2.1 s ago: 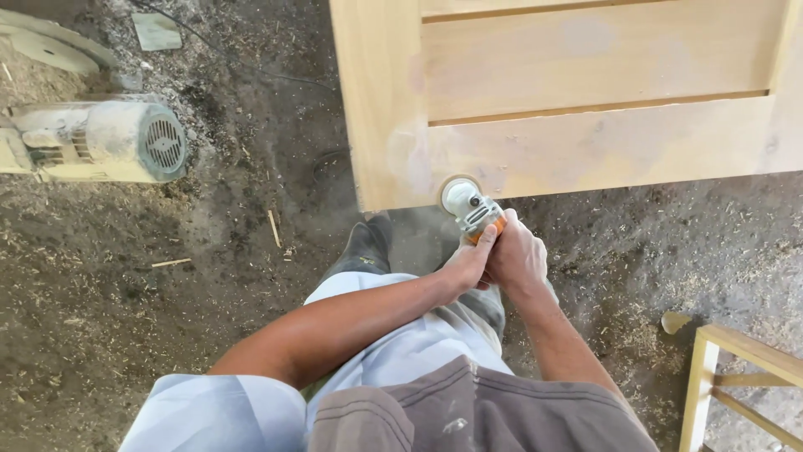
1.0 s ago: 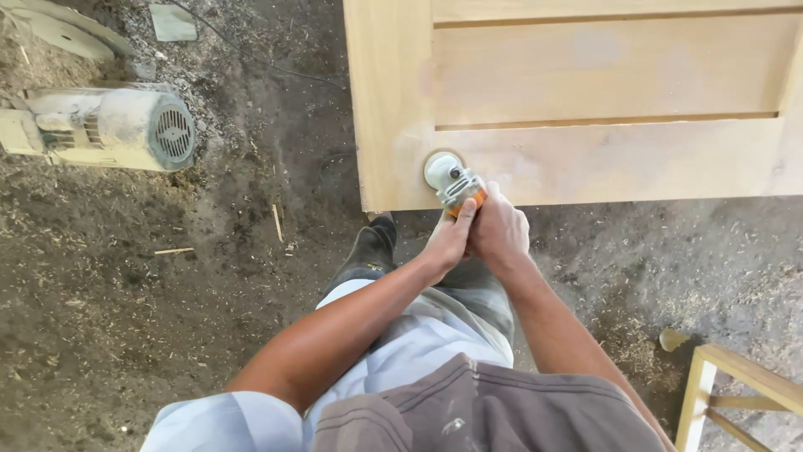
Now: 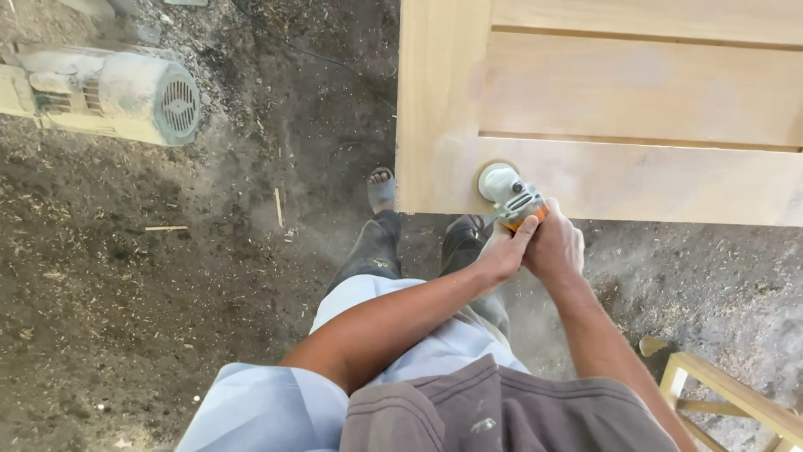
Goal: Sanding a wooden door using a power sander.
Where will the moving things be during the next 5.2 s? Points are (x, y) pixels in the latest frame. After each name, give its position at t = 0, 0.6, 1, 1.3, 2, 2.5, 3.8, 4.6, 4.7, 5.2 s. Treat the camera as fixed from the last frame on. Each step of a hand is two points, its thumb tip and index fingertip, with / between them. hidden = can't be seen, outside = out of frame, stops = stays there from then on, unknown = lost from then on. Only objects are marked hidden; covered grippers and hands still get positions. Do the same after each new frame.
orange and silver power sander: (517, 205) (505, 176) (540, 173) (573, 180) (678, 181) (736, 185) (603, 181) (593, 189) (607, 190) (687, 195)
left hand: (530, 218)/(519, 215) (518, 190)/(513, 189) (554, 190)/(549, 195) (592, 194)/(582, 198) (703, 192)/(668, 189) (768, 199)/(727, 195) (626, 195)/(609, 213) (609, 199)/(598, 201) (625, 201)/(614, 204) (720, 204)/(682, 208)
right hand: (514, 227)/(537, 215) (507, 196)/(527, 189) (539, 200)/(563, 186) (578, 205)/(602, 192) (682, 204)/(709, 191) (740, 208)/(766, 200) (606, 213)/(628, 197) (606, 221)/(630, 197) (623, 221)/(645, 199) (696, 220)/(719, 207)

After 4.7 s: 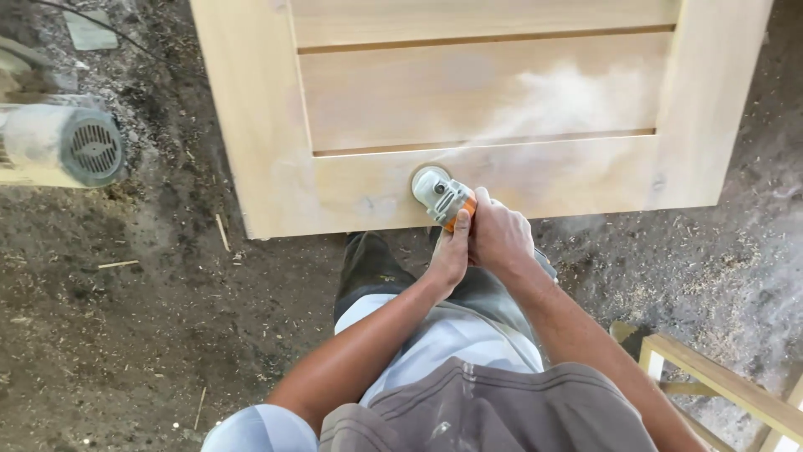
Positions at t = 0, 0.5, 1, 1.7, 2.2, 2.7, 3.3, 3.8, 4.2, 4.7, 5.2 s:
orange and silver power sander: (449, 202) (532, 197) (615, 195) (405, 204) (422, 191) (508, 188) (588, 187) (527, 201) (580, 203) (432, 196) (423, 223)
left hand: (462, 212)/(474, 212) (553, 205)/(542, 208) (641, 204)/(607, 229) (420, 216)/(430, 220) (434, 198)/(441, 209) (527, 200)/(523, 215) (613, 201)/(595, 205) (550, 214)/(541, 213) (602, 216)/(578, 224) (445, 211)/(450, 220) (432, 236)/(441, 236)
right hand: (462, 232)/(479, 208) (540, 222)/(560, 207) (592, 218)/(612, 203) (421, 222)/(431, 210) (427, 208)/(441, 199) (511, 212)/(527, 201) (584, 206)/(598, 198) (538, 217)/(551, 214) (572, 218)/(589, 217) (437, 224)/(459, 214) (421, 252)/(440, 238)

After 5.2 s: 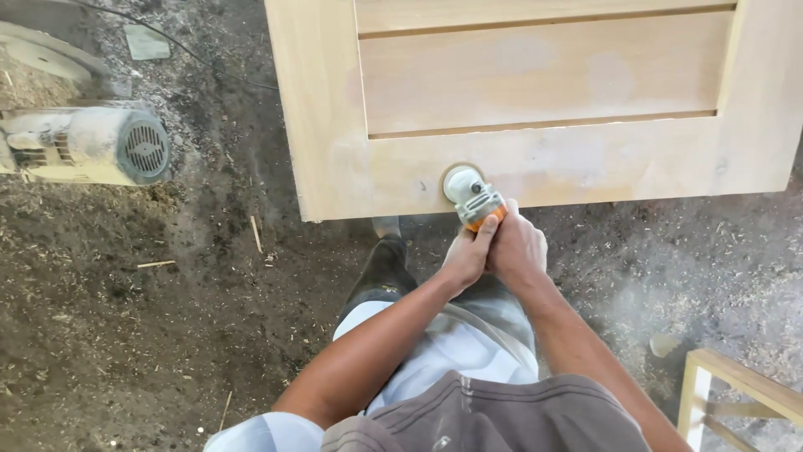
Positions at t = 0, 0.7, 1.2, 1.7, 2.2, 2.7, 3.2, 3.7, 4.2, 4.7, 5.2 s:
orange and silver power sander: (478, 206) (492, 227) (558, 231) (655, 213) (734, 209) (566, 202) (475, 227) (624, 226) (725, 207) (555, 180) (441, 211)
left hand: (489, 218)/(492, 222) (505, 240)/(509, 236) (579, 245)/(573, 252) (684, 228)/(664, 235) (764, 222)/(724, 240) (583, 217)/(575, 216) (488, 241)/(496, 230) (643, 240)/(634, 241) (754, 217)/(726, 225) (571, 195)/(562, 207) (448, 226)/(463, 213)
right hand: (478, 234)/(497, 219) (502, 243)/(517, 238) (557, 254)/(579, 243) (650, 233)/(671, 231) (712, 221)/(736, 223) (568, 223)/(590, 216) (492, 248)/(505, 235) (625, 251)/(648, 237) (706, 220)/(730, 216) (555, 203)/(583, 196) (456, 227)/(472, 215)

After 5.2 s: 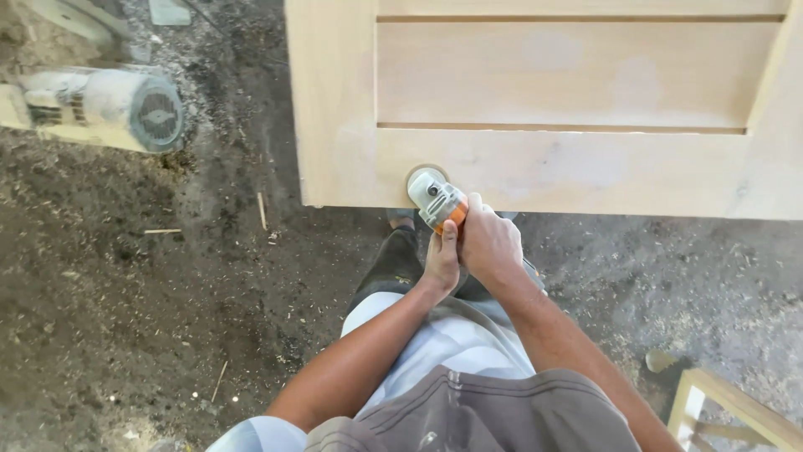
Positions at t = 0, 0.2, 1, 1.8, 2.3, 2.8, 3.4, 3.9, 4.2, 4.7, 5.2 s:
orange and silver power sander: (442, 206) (481, 215) (587, 216) (408, 191) (530, 201) (623, 207) (728, 197) (652, 188) (465, 168) (452, 177) (578, 185)
left hand: (447, 222)/(465, 210) (489, 231)/(502, 226) (605, 234)/(602, 241) (416, 209)/(437, 197) (540, 218)/(547, 215) (635, 224)/(629, 224) (765, 207)/(725, 216) (671, 202)/(636, 214) (469, 177)/(484, 196) (453, 190)/(469, 190) (588, 197)/(588, 201)
right hand: (455, 224)/(473, 213) (492, 235)/(509, 224) (583, 241)/(607, 233) (429, 210)/(443, 193) (536, 228)/(559, 213) (624, 231)/(652, 220) (705, 223)/(731, 216) (626, 206)/(657, 201) (466, 203)/(488, 190) (459, 204)/(484, 187) (579, 214)/(610, 201)

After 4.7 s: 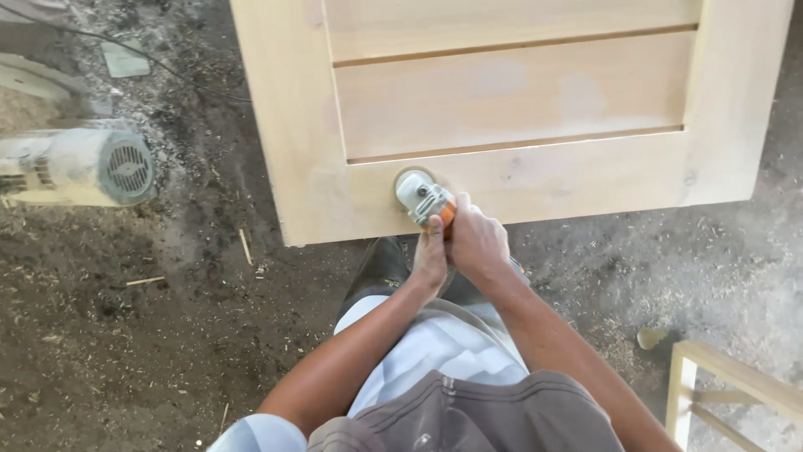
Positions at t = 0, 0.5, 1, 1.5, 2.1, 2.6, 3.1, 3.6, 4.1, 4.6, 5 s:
orange and silver power sander: (429, 206) (546, 199) (630, 184) (710, 179) (453, 186) (392, 195) (525, 183) (653, 177) (683, 188) (408, 202) (440, 210)
left hand: (431, 219)/(447, 213) (556, 210)/(558, 210) (649, 196)/(635, 204) (738, 184)/(693, 207) (455, 199)/(461, 197) (392, 212)/(417, 202) (530, 199)/(537, 197) (671, 184)/(649, 188) (698, 196)/(669, 211) (415, 215)/(428, 211) (445, 223)/(460, 214)
right hand: (439, 232)/(460, 213) (551, 227)/(577, 211) (626, 212)/(658, 201) (676, 209)/(704, 195) (451, 214)/(476, 201) (399, 225)/(420, 203) (527, 211)/(556, 197) (646, 196)/(672, 190) (653, 206)/(682, 197) (424, 235)/(445, 213) (451, 239)/(469, 219)

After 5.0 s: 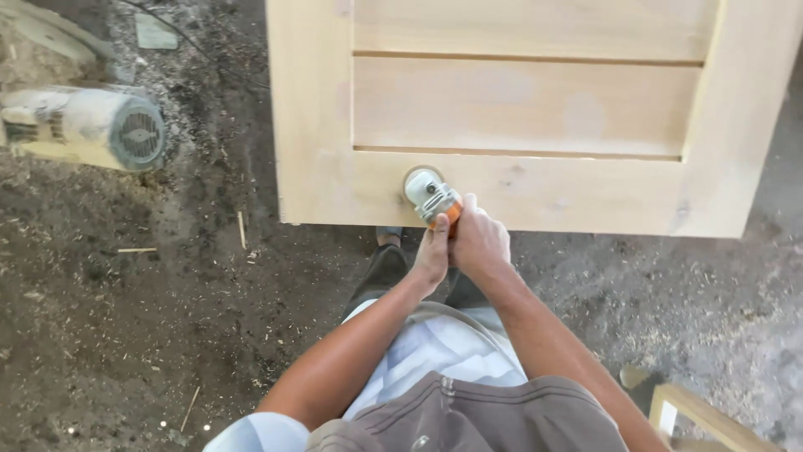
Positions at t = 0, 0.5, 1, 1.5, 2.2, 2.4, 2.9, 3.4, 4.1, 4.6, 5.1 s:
orange and silver power sander: (437, 205) (564, 210) (682, 223) (545, 210) (436, 222) (517, 226) (657, 239) (627, 239) (380, 229) (493, 253) (636, 256)
left hand: (440, 218)/(456, 214) (578, 223)/(566, 229) (711, 233)/(676, 253) (548, 220)/(543, 236) (431, 233)/(453, 235) (512, 237)/(522, 239) (663, 247)/(648, 257) (636, 245)/(613, 270) (371, 242)/(402, 239) (491, 265)/(503, 268) (642, 270)/(621, 278)
right hand: (443, 233)/(464, 215) (566, 232)/(590, 229) (664, 239)/(691, 237) (527, 232)/(562, 229) (436, 255)/(463, 239) (512, 255)/(539, 245) (650, 257)/(672, 261) (612, 257)/(633, 260) (376, 258)/(407, 244) (488, 274)/(518, 270) (631, 274)/(650, 277)

